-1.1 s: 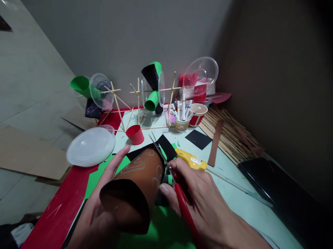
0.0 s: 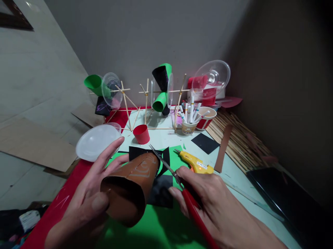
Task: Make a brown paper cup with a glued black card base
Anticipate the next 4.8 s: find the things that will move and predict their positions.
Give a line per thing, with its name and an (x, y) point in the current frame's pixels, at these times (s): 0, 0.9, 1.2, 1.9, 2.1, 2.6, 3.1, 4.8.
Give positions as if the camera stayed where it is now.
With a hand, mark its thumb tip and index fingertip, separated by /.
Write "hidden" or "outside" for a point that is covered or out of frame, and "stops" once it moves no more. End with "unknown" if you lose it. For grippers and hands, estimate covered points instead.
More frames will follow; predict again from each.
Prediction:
brown paper cup: hidden (125, 200) (127, 205) (125, 213) (123, 216) (128, 218) (132, 216) hidden
red-handled scissors: (186, 195) (194, 201) (196, 206) (196, 209) (197, 212) (197, 213) (192, 212) (193, 205)
black card offcut: hidden (138, 159) (138, 162) (136, 169) (135, 171) (139, 175) (142, 175) hidden
right hand: (171, 189)/(184, 199) (182, 195)/(191, 208) (176, 202)/(189, 207) (179, 202)/(193, 214) (178, 206)/(193, 216) (171, 226)/(186, 213) (169, 213)/(184, 212) (176, 198)/(188, 207)

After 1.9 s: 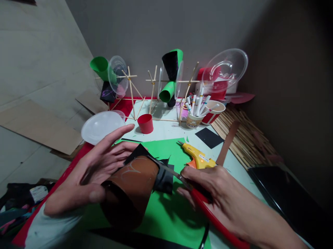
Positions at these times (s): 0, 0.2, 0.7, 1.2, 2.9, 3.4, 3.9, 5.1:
brown paper cup: (130, 191) (128, 193) (133, 195) (137, 194) hidden (137, 177) hidden (141, 182)
red-handled scissors: (197, 195) (197, 198) (197, 199) (192, 198) (194, 191) (193, 189) (194, 187) (192, 185)
black card offcut: (142, 152) (141, 155) (144, 158) (148, 158) hidden (149, 140) hidden (151, 141)
left hand: (99, 191)/(127, 129) (99, 187)/(130, 126) (107, 195)/(136, 128) (114, 183)/(139, 129) unknown
right hand: (181, 187)/(193, 199) (179, 191)/(192, 201) (172, 207)/(186, 199) (170, 197)/(184, 197) (178, 183)/(189, 193) (168, 192)/(185, 190) (173, 195)/(181, 189) (165, 190)/(185, 186)

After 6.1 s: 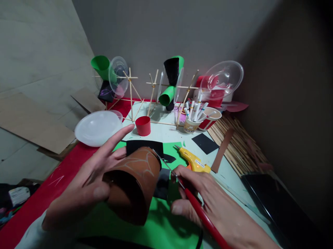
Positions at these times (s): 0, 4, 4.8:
brown paper cup: (134, 183) (133, 192) (137, 203)
black card offcut: (148, 146) (149, 146) (155, 157)
left hand: (116, 177)/(120, 133) (106, 203)/(115, 137) (111, 220)/(122, 144)
right hand: (165, 201)/(180, 197) (169, 194)/(187, 200) (169, 204)/(187, 204)

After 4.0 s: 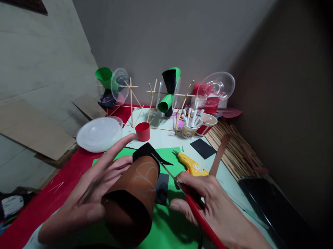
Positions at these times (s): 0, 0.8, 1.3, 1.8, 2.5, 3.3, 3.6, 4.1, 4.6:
brown paper cup: (133, 197) (137, 208) (127, 214) (128, 203) (129, 187) (129, 194) (131, 196) (128, 205) (134, 186)
red-handled scissors: (188, 199) (191, 204) (195, 210) (193, 206) (189, 206) (190, 206) (189, 207) (189, 209) (189, 204)
black card offcut: (148, 151) (155, 162) (154, 171) (155, 164) (157, 162) (156, 166) (157, 169) (157, 177) (162, 165)
left hand: (108, 207)/(116, 143) (112, 224)/(123, 150) (107, 210)/(121, 151) (117, 179)/(124, 135) (113, 172)/(133, 135) (118, 193)/(131, 136) (129, 200)/(137, 140) (115, 204)/(135, 141) (124, 198)/(130, 136)
right hand: (168, 198)/(186, 204) (168, 208)/(186, 208) (172, 205)/(187, 214) (170, 204)/(184, 209) (164, 199)/(182, 206) (167, 200)/(183, 208) (166, 201)/(182, 208) (165, 209)/(180, 211) (167, 196)/(184, 206)

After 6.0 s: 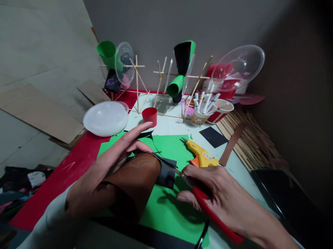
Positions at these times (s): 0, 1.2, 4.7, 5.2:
brown paper cup: (133, 184) (133, 185) hidden (129, 142)
red-handled scissors: (200, 196) (201, 198) (199, 198) (213, 174)
black card offcut: (169, 163) (168, 164) hidden (176, 152)
left hand: (138, 182)/(147, 126) (139, 175)/(145, 122) unknown
right hand: (175, 195)/(190, 194) (178, 192)/(190, 198) (176, 192)/(190, 197) (184, 178)/(200, 174)

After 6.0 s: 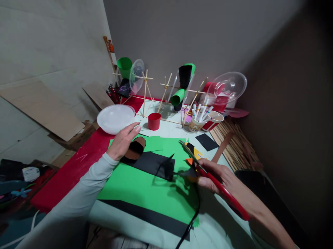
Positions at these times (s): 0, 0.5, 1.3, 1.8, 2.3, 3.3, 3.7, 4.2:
brown paper cup: (135, 150) (135, 153) (134, 161) (134, 161) (134, 161) (145, 134) (147, 141) (157, 152)
red-handled scissors: (209, 178) (196, 180) (191, 197) (221, 202) (192, 176) (163, 167) (163, 170) (163, 170)
black card offcut: hidden hidden (135, 151) (109, 150) hidden hidden hidden hidden
left hand: (142, 125)/(142, 123) (155, 154)/(161, 125) (151, 135)/(153, 145) (115, 137)/(117, 128) (88, 215)/(105, 198) (144, 128)/(152, 127) (147, 133)/(156, 134) (161, 156)/(164, 140)
right hand: (192, 175)/(200, 179) (187, 175)/(173, 181) (192, 190)/(165, 209) (202, 207)/(202, 206) (177, 177)/(181, 169) (164, 170)/(165, 164) (163, 161)/(161, 160) (152, 171)/(159, 150)

